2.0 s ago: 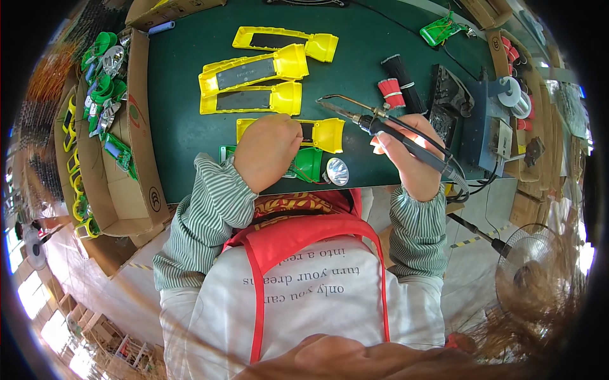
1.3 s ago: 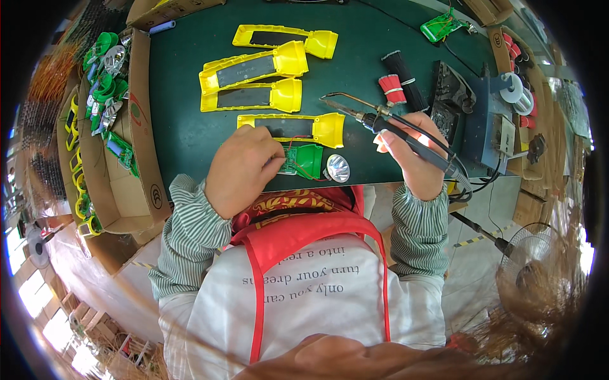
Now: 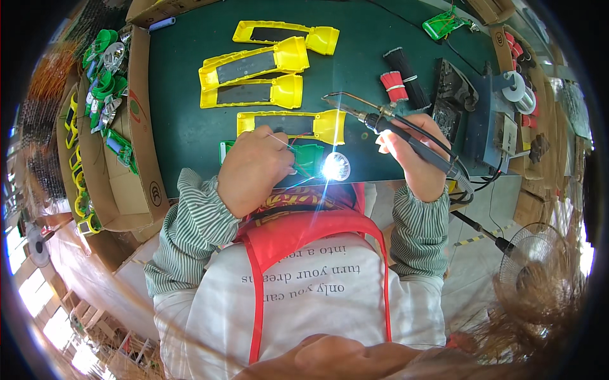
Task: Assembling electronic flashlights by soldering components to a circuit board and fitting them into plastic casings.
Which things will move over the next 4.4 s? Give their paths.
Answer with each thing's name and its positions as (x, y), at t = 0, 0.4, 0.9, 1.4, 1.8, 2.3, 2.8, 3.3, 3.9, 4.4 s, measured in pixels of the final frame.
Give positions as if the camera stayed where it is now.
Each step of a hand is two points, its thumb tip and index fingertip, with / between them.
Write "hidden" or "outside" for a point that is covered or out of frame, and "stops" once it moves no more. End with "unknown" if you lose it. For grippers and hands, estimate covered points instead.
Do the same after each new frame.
soldering iron with solder feeder: (400, 134) (402, 136) (408, 135) (415, 140) (417, 145) (432, 155) (416, 137) (402, 119) (368, 98) (362, 92)
green flashlight base with circuit and reflector: (295, 159) (294, 158) (278, 164) (278, 164) (283, 172) (241, 180) (227, 175) (165, 179) (89, 181) (91, 181)
yellow flashlight cover with solar panel: (289, 125) (289, 125) (288, 126) (280, 142) (266, 153) (232, 144) (223, 149) (163, 153) (85, 171) (87, 170)
left hand: (286, 172)/(285, 166) (285, 168)/(286, 161) (258, 132)/(260, 112) (240, 161)/(242, 136) (245, 176)/(263, 150) (193, 170)/(236, 145) (205, 177)/(210, 134) (147, 185)/(136, 156) (82, 194)/(77, 177) (83, 197)/(76, 166)
right hand: (385, 138)/(392, 124) (386, 140)/(394, 126) (393, 139)/(401, 125) (401, 143)/(408, 130) (403, 145)/(409, 134) (424, 154)/(430, 141) (410, 146)/(416, 134) (398, 123)/(403, 113) (359, 100)/(365, 89) (350, 99)/(357, 86)

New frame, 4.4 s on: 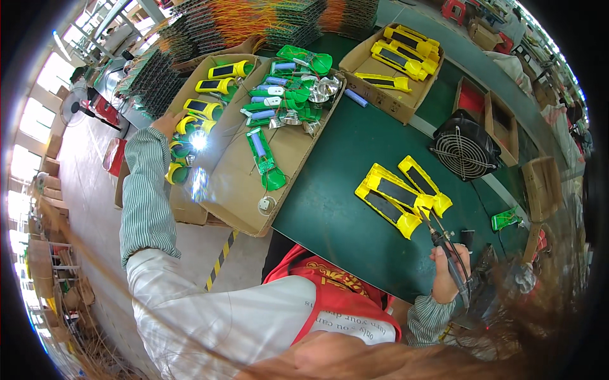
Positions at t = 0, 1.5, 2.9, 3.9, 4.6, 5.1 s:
soldering iron with solder feeder: (447, 251) (455, 275) (420, 298) (418, 295) (422, 295) (424, 297)
green flashlight base with circuit and reflector: (265, 159) (374, 228) (378, 253) (379, 254) (380, 254) (374, 251)
yellow flashlight cover with solar panel: (386, 208) (391, 209) (384, 226) stops
left hand: (168, 137)/(186, 109) (362, 224)/(382, 213) (372, 258)/(376, 253) (374, 258)/(377, 255) (371, 259)/(376, 255) (337, 248)/(345, 235)
right hand: (440, 251)/(446, 246) (447, 273)/(456, 269) (410, 295)/(417, 291) (408, 290)/(413, 288) (411, 293)/(419, 288) (414, 295)/(421, 291)

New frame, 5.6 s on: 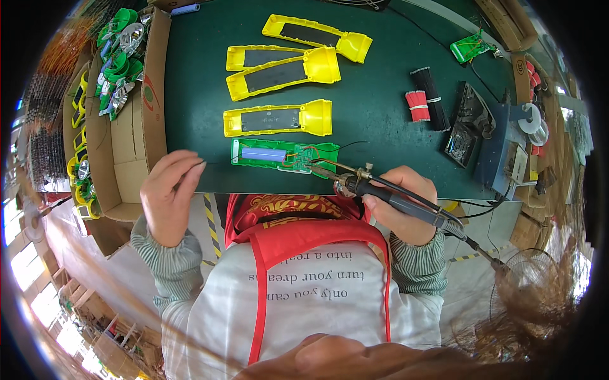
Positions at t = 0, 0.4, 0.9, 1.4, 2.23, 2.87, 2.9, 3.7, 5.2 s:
soldering iron with solder feeder: (385, 196) (387, 194) (377, 189) (379, 191) (401, 146) (403, 140) (402, 140) (391, 139) (327, 124)
green flashlight base with circuit and reflector: (285, 157) (295, 158) (295, 157) (295, 157) (296, 158) (297, 163) stops
left hand: (200, 169)/(198, 161) (284, 165)/(281, 159) (287, 169)/(287, 164) (287, 170)/(288, 165) (284, 170)/(287, 161) (287, 176)/(290, 168) (283, 165)/(285, 159) (283, 139)/(284, 130) (243, 132)/(241, 127)
right hand: (365, 200)/(377, 187) (369, 198)/(377, 187) (361, 193)/(368, 183) (363, 194)/(371, 184) (386, 148)/(395, 132) (389, 143)/(400, 129) (387, 143)/(398, 128) (375, 142)/(383, 129) (300, 132)/(304, 120)

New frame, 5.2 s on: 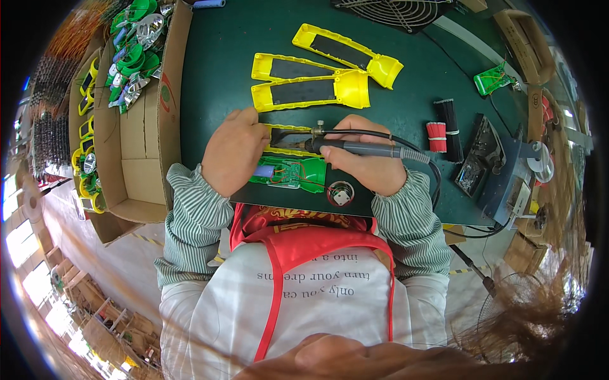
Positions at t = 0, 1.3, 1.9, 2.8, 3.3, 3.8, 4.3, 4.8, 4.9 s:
soldering iron with solder feeder: (352, 148) (380, 156) (394, 157) (412, 155) (405, 137) (403, 136) (418, 142) (417, 158) (416, 157)
left hand: (264, 143)/(262, 137) (264, 142)/(260, 137) (280, 164)/(286, 153) (315, 151)/(313, 145) stops
right hand: (324, 153)/(329, 141) (359, 160)/(365, 147) (379, 160)/(386, 147) (397, 160)/(403, 148) (384, 145)/(387, 139) (381, 143)/(385, 139) (404, 145)/(407, 135) (402, 160)/(408, 148) (404, 160)/(409, 148)

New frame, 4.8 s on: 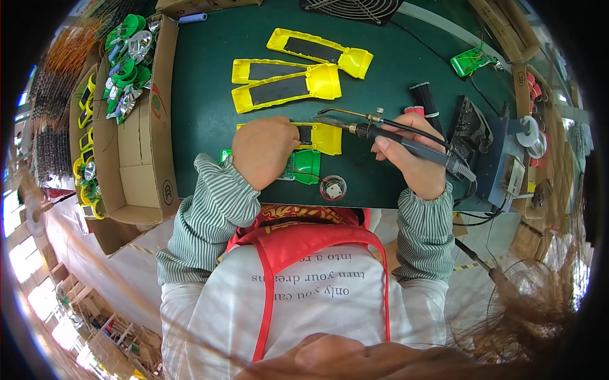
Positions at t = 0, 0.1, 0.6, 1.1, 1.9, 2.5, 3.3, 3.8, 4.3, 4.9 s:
soldering iron with solder feeder: (392, 140) (392, 139) (398, 136) (416, 144) (416, 163) (419, 156) (337, 102) (317, 83) (318, 100) (332, 124)
green flashlight base with circuit and reflector: (290, 166) (290, 166) (290, 166) (290, 166) (269, 165) (278, 161) (98, 135) (98, 114) hidden hidden
yellow flashlight cover with solar panel: (301, 136) (301, 136) (288, 135) (281, 136) (274, 145) (269, 144) (89, 132) (90, 109) hidden hidden
green flashlight base with circuit and reflector: hidden hidden hidden hidden hidden (130, 77) (130, 77) (130, 77) (130, 75) (100, 78)
yellow flashlight cover with solar panel: (286, 87) (286, 87) (286, 87) (286, 87) (286, 87) (286, 87) (286, 87) (288, 91) (291, 100) (300, 116)
yellow flashlight cover with solar panel: (274, 70) (274, 70) (274, 70) (274, 70) (274, 70) (274, 70) (274, 70) (274, 70) (279, 82) (288, 91)
left hand: (294, 144)/(290, 141) (295, 144)/(290, 141) (270, 136)/(268, 117) (244, 140)/(246, 126) (251, 171)/(256, 141) (246, 171)/(247, 142) (90, 147)/(84, 132) (81, 139)/(82, 125) (116, 96)/(123, 69) (96, 99)/(94, 75)
right hand: (377, 143)/(382, 131) (379, 143)/(383, 131) (385, 140)/(390, 128) (406, 143)/(409, 130) (402, 162)/(409, 149) (407, 149)/(411, 138) (324, 118)/(326, 78) (309, 100)/(291, 73) (321, 115)/(297, 94) (330, 135)/(315, 116)

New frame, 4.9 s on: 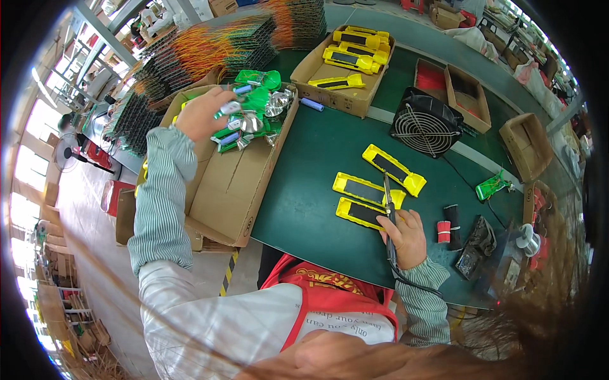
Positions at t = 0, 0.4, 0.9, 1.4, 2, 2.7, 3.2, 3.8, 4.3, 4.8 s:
soldering iron with solder feeder: (391, 225) (392, 230) (401, 235) (419, 255) (429, 265) (414, 266) (411, 264) (422, 261) (377, 262) (392, 254)
green flashlight base with circuit and reflector: (238, 107) (347, 249) (358, 239) stops
left hand: (227, 120)/(236, 101) (327, 245)/(334, 238) (344, 253)/(356, 235) (355, 242)/(356, 235) (358, 240)/(359, 236) (350, 247)/(351, 243) (350, 247)/(351, 243) (350, 246)/(352, 241) (353, 250)/(352, 246) (349, 246)/(351, 240)
right hand: (386, 232)/(383, 217) (384, 238)/(383, 221) (391, 240)/(391, 223) (408, 259)/(423, 237) (414, 263)/(422, 256) (399, 266)/(404, 260) (396, 263)/(402, 258) (408, 263)/(413, 254) (359, 271)/(375, 252) (376, 262)/(394, 245)

